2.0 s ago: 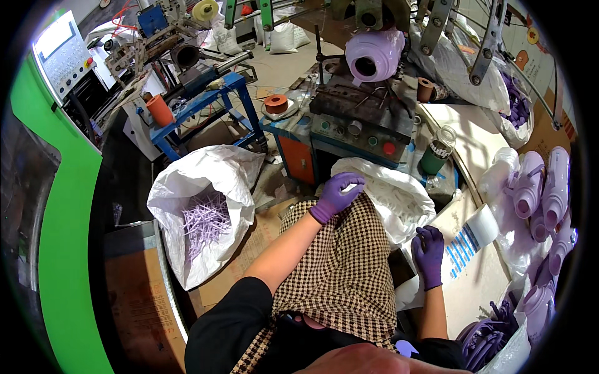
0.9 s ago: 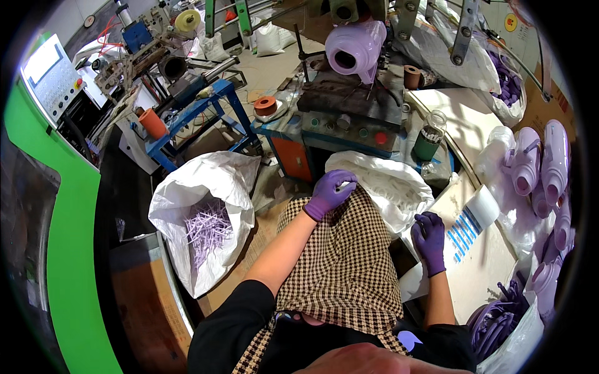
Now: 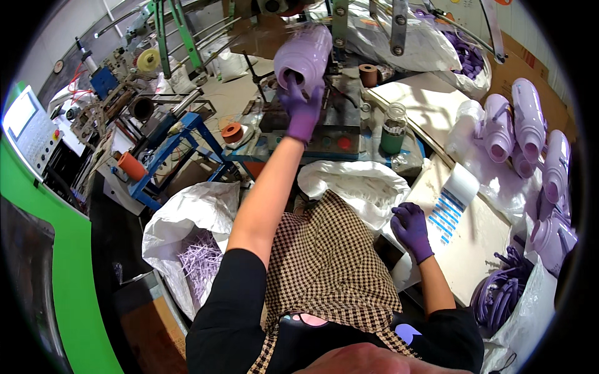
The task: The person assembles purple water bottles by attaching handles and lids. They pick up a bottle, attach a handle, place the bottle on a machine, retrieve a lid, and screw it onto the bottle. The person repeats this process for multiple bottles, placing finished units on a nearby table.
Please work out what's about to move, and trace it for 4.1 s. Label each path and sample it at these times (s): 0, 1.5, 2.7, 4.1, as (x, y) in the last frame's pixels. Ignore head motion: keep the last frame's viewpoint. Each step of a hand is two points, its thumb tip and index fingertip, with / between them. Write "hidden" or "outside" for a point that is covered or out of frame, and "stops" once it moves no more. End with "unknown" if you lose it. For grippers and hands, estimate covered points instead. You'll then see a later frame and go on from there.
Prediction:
purple bottle with bear print: (303, 58) (296, 246) (330, 248) (317, 261)
purple arched carry handle: hidden (511, 281) (308, 122) (408, 200)
left hand: (315, 88)/(287, 75) (251, 168)/(265, 163) (296, 177)/(306, 174) (330, 217)/(324, 208)
right hand: (394, 220)/(395, 212) (513, 275)/(516, 275) (344, 183)/(343, 178) (382, 159)/(361, 150)

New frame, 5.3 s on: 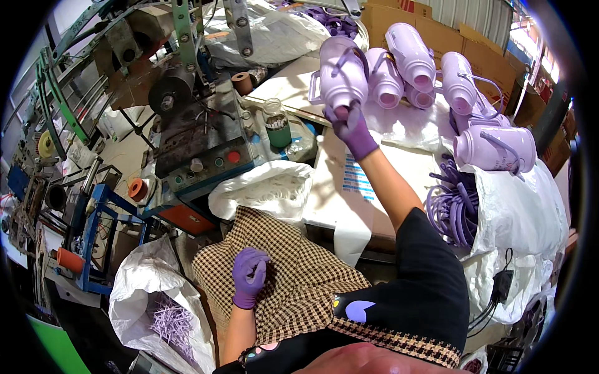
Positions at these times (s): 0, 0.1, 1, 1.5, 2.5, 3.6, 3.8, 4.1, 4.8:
purple bottle with bear print: (343, 75) (327, 67) (293, 103) stops
purple bottle with duck print: hidden hidden outside outside outside (193, 290) (195, 306) (192, 314) (173, 304)
purple arched carry handle: (354, 50) (336, 45) hidden hidden hidden hidden hidden hidden (275, 94)
left hand: (260, 262)/(264, 259) (261, 261)/(262, 258) (251, 256)/(250, 252) outside outside (207, 332)/(169, 331) (231, 312)/(169, 289) (229, 304)/(180, 285) (210, 303)/(184, 298)
right hand: (326, 110)/(336, 101) (315, 96)/(324, 90) (315, 108)/(302, 106) (245, 288)/(222, 279) (266, 226)/(254, 218) (222, 262)/(214, 217) (224, 323)/(178, 264) (245, 331)/(195, 266) (244, 317)/(218, 311)

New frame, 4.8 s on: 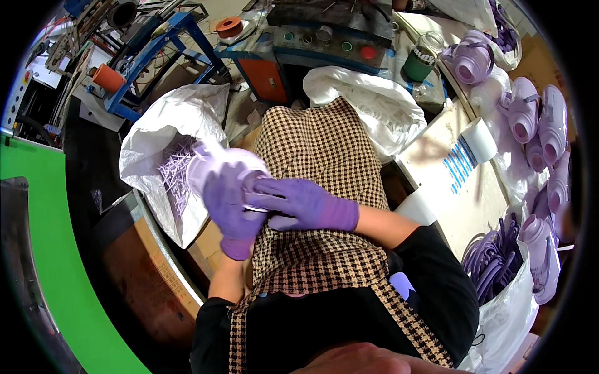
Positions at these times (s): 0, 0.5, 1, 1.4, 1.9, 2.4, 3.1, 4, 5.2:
purple bottle with duck print: (225, 176) (115, 211) (177, 206) (178, 202) (181, 198) (321, 159) (327, 139) (302, 140) outside
small white ring: hidden hidden (361, 103) (252, 192) hidden hidden hidden hidden hidden
blue and white barcode sticker: hidden hidden hidden hidden hidden hidden (451, 187) (320, 93) hidden
left hand: (254, 183)/(229, 164) (207, 179)/(167, 175) (254, 195)/(243, 194) (259, 192)/(235, 174) (267, 193)/(246, 161) (282, 197)/(269, 176) (300, 233)/(309, 233) (295, 215)/(317, 223) (247, 31)/(252, 18)
right hand: (279, 217)/(259, 198) (386, 118)/(391, 118) (359, 112)/(366, 112) (267, 207)/(249, 198) (271, 197)/(259, 189) (313, 220)/(288, 209) (446, 188)/(455, 180) (325, 87)/(326, 86) (394, 112)/(394, 109)

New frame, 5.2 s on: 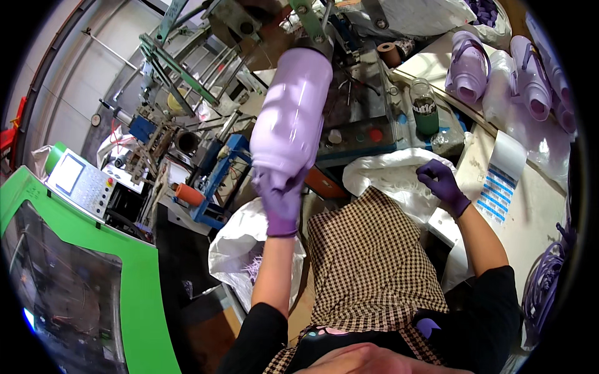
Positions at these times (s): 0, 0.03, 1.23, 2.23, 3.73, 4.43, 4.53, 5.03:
purple bottle with duck print: (292, 112) (295, 104) (307, 62) (307, 62) (307, 62) (302, 93) (282, 130) (298, 241)
left hand: (266, 169)/(271, 153) (277, 155)/(279, 140) (309, 160)/(293, 145) (350, 212)/(347, 215) (350, 209)/(348, 210) (303, 131)/(295, 127) (270, 183)/(264, 172) (269, 189)/(276, 169)
right hand: (420, 178)/(420, 175) (420, 178)/(420, 175) (419, 181)/(419, 179) (417, 185)/(419, 184) (416, 186)/(418, 184) (424, 182)/(425, 180) (417, 182)/(418, 182) (515, 214)/(514, 206)

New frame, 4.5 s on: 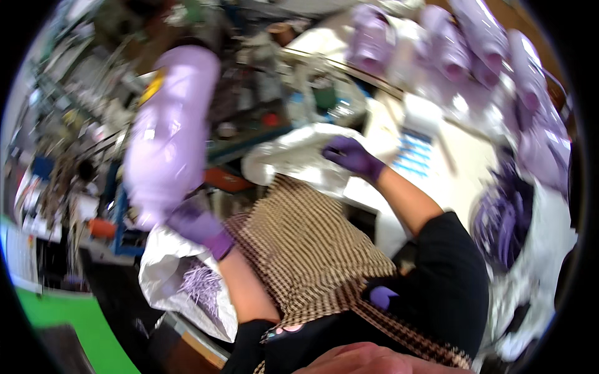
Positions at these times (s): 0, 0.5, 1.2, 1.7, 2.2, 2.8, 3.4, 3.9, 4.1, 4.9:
purple bottle with duck print: (171, 131) (217, 250) (267, 235) (252, 255) (253, 265) (280, 245) (281, 244) (274, 258) (275, 258) (308, 225)
purple arched carry handle: hidden hidden (518, 111) (177, 96) (138, 153) (220, 91) (215, 106) (246, 151) (255, 147) (323, 289)
left hand: (171, 193)/(163, 182) (170, 201)/(174, 176) (198, 176)/(213, 162) (190, 191)/(196, 174) (196, 208)/(200, 190) (222, 182)/(217, 164) (218, 191)/(219, 163) (225, 249)/(229, 227) (227, 244)/(228, 235) (282, 294)/(280, 266)
right hand: (327, 156)/(327, 156) (440, 170)/(438, 163) (519, 139)/(520, 122) (247, 113)/(233, 115) (218, 189)/(225, 172) (284, 127)/(259, 129) (299, 127)/(277, 133) (296, 136)/(278, 127) (287, 139)/(273, 129) (302, 141)/(293, 140)

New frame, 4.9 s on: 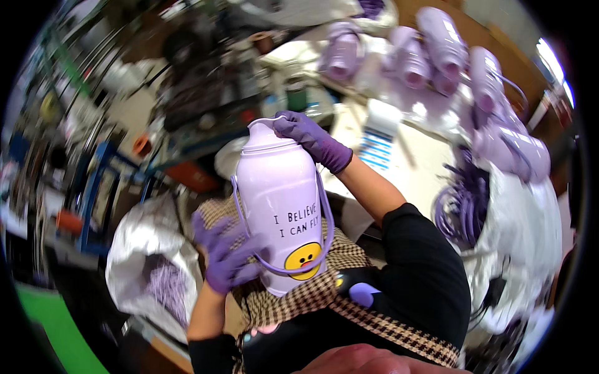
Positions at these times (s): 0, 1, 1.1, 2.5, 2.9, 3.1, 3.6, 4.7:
purple bottle with duck print: (281, 206) (481, 44) (484, 40) hidden hidden hidden hidden hidden
purple arched carry handle: (298, 270) (485, 25) (489, 21) hidden hidden hidden hidden hidden
plain purple bottle: hidden hidden hidden outside outside outside outside (190, 264)
left hand: (261, 267)/(258, 241) (246, 221)/(246, 217) (246, 224)/(245, 220) outside outside outside outside (235, 259)/(220, 246)
right hand: (277, 130)/(268, 131) (484, 45)/(489, 63) (468, 50)/(472, 35) (288, 188)/(286, 191) (286, 199)/(282, 199) (271, 216)/(267, 215) (278, 240)/(271, 235) (248, 276)/(232, 268)

